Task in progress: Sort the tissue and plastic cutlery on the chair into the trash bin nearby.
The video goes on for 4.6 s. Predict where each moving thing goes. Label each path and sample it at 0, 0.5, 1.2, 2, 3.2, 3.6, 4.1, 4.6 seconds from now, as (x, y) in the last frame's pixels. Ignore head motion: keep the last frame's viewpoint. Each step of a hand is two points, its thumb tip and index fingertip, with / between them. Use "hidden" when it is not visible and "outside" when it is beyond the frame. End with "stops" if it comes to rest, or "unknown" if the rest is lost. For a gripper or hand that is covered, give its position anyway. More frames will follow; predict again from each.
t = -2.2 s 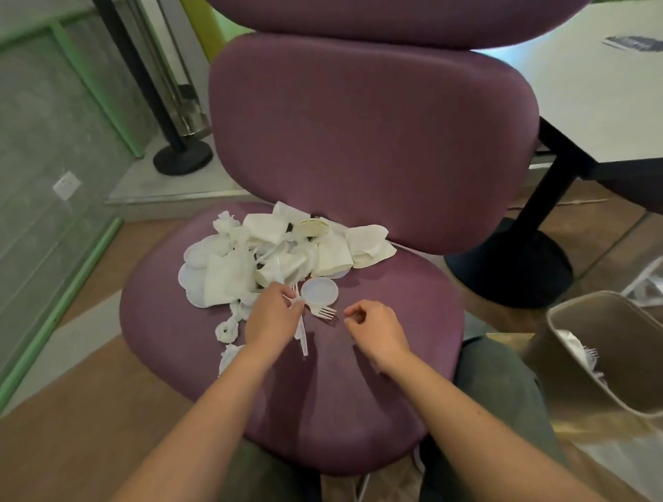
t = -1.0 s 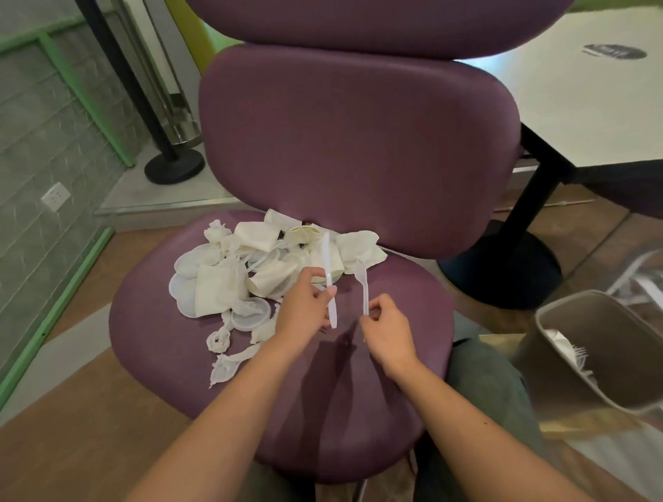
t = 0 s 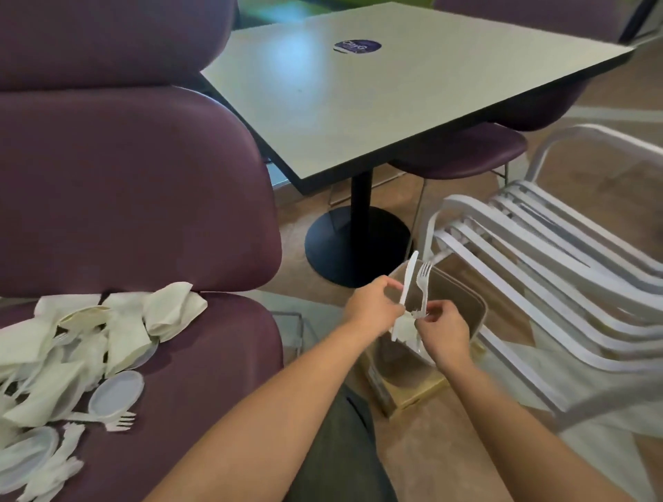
white plastic fork: (424, 287) (426, 309) hidden hidden hidden hidden hidden hidden
crumpled white tissue wad: (52, 471) (52, 471) (52, 471) (110, 448) (43, 466) (23, 492) outside outside
left hand: (404, 308)/(404, 290) (420, 299)/(408, 285) (197, 351)/(204, 341) (32, 467)/(32, 458) outside outside outside outside
right hand: (419, 320)/(426, 307) (426, 315)/(429, 301) (245, 352)/(239, 346) outside/(44, 440) outside outside/(9, 438) outside outside

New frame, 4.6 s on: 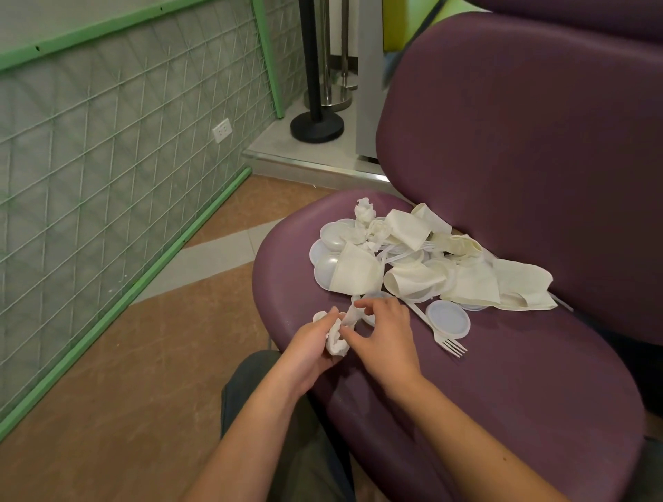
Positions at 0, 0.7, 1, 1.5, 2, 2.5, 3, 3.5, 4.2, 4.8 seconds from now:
crumpled white tissue wad: (336, 333) (323, 336) (342, 325) (362, 294) (334, 243) (335, 251) (349, 248) (416, 283) outside outside
left hand: (340, 312)/(354, 321) (324, 300)/(327, 319) (333, 293)/(353, 313) (361, 281)/(374, 287) (339, 236)/(347, 240) (328, 238)/(341, 229) (354, 236)/(362, 230) (423, 264)/(440, 267) outside outside
right hand: (341, 325)/(353, 306) (350, 333)/(347, 331) (351, 326)/(348, 320) (361, 304)/(368, 278) (372, 230)/(366, 224) (359, 227)/(358, 228) (346, 251)/(362, 244) (415, 294)/(418, 269) outside outside

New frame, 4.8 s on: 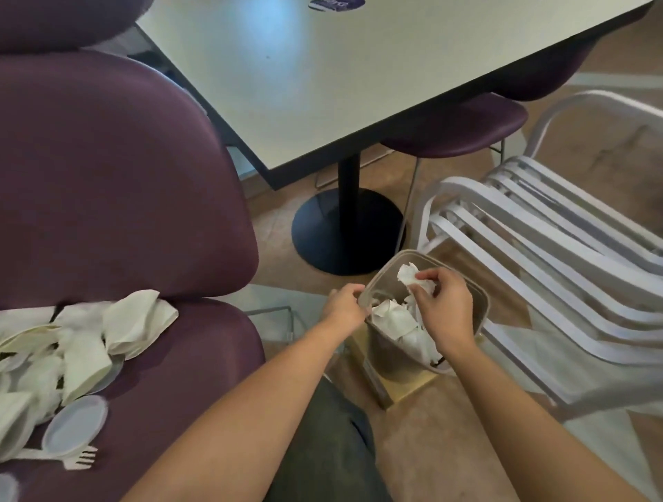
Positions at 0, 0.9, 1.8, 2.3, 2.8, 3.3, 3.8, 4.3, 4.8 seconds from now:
crumpled white tissue wad: (414, 279) (417, 306) stops
white plastic fork: (57, 455) (57, 455) (57, 455) (75, 467) (136, 383) (326, 297) (411, 279) hidden hidden
round translucent plastic lid: (76, 424) (76, 424) (76, 424) (102, 409) (207, 347) (350, 309) (433, 307) (438, 340) (438, 340)
left hand: (370, 308)/(365, 289) (255, 308)/(263, 302) (47, 472)/(47, 437) (63, 473)/(66, 454) (137, 410)/(141, 392) (310, 316)/(320, 306) (413, 307)/(408, 296) (356, 298)/(360, 290) (123, 395)/(137, 382)
right hand: (414, 283)/(416, 275) (277, 307)/(269, 301) (65, 433)/(113, 393) (109, 416)/(120, 389) (211, 354)/(210, 335) (360, 320)/(368, 299) (446, 303)/(454, 290) (380, 307)/(377, 296) (190, 374)/(186, 359)

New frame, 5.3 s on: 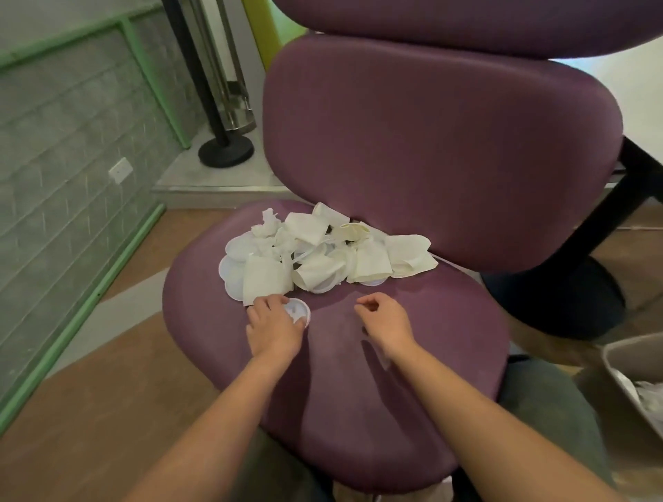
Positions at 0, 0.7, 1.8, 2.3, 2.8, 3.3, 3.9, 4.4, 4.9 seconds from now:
round translucent plastic lid: (296, 312) (299, 320) (485, 308) (638, 350) hidden hidden hidden hidden hidden
round translucent plastic lid: (326, 282) (326, 282) (537, 315) outside hidden hidden hidden hidden hidden
flattened white paper cup: (317, 271) (317, 271) (317, 271) (317, 271) (317, 271) (317, 271) (323, 269) (328, 268) (319, 248)
left hand: (302, 316)/(282, 299) (300, 318)/(283, 297) (484, 307)/(486, 282) (638, 349)/(645, 322) outside (535, 283)/(536, 279) (352, 271)/(351, 258) (318, 277)/(318, 257) (316, 253)/(309, 243)
right hand: (359, 307)/(355, 302) (329, 280)/(332, 297) (551, 329)/(567, 304) outside outside (553, 301)/(547, 291) (398, 273)/(392, 267) (351, 259)/(354, 248) (342, 263)/(356, 252)

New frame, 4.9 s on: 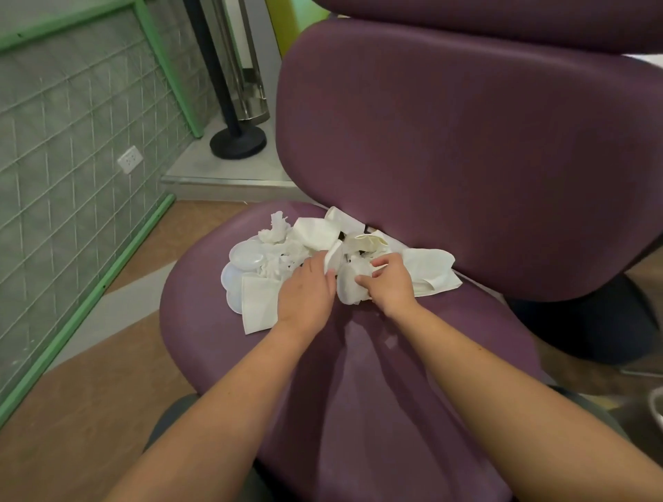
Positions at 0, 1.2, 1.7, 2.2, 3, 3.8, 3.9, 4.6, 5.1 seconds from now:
flattened white paper cup: (333, 257) (655, 370) outside stops
round translucent plastic lid: (355, 279) outside outside outside stops
round translucent plastic lid: hidden (362, 292) (362, 292) (362, 292) hidden (344, 273) (341, 273) (340, 278) (504, 313)
small crumpled white tissue: hidden hidden hidden (366, 279) (366, 279) (366, 279) (362, 286) (379, 308) (538, 342)
left hand: (330, 267)/(322, 253) outside outside outside (369, 293)/(364, 266) (334, 274)/(333, 281) (333, 275)/(333, 276) (333, 279)/(332, 271) (493, 308)/(501, 290)
right hand: (357, 278)/(374, 265) outside outside outside (417, 305)/(408, 296) (375, 288)/(374, 276) (364, 295)/(370, 266) (385, 299)/(390, 303) (568, 326)/(536, 325)

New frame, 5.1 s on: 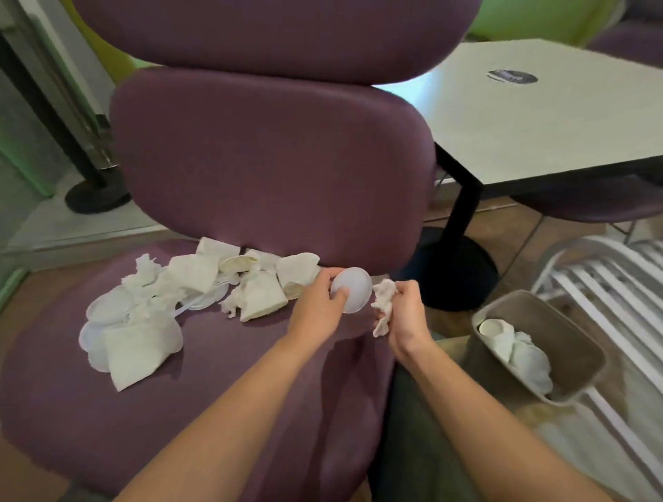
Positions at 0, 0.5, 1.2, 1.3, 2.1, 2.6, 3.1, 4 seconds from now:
round translucent plastic lid: (351, 290) (499, 310) hidden hidden hidden hidden hidden hidden
small crumpled white tissue: (383, 305) (524, 328) hidden hidden hidden hidden hidden hidden
flattened white paper cup: (261, 295) (261, 295) (261, 295) (261, 295) (261, 295) (270, 290) (271, 300) (443, 313)
flattened white paper cup: (297, 270) (297, 270) (297, 270) (297, 270) (297, 270) (301, 270) (300, 279) (490, 304)
left hand: (342, 288)/(346, 273) (488, 307)/(497, 289) (518, 316)/(514, 300) (499, 303)/(497, 289) (281, 294)/(282, 287) (274, 290)/(245, 285) (280, 301)/(255, 283) (443, 305)/(432, 275)
right hand: (394, 286)/(373, 292) (532, 317)/(539, 315) (527, 336)/(522, 328) (512, 319)/(507, 313) (334, 289)/(332, 290) (296, 270)/(317, 280) (309, 290)/(313, 287) (501, 316)/(504, 318)

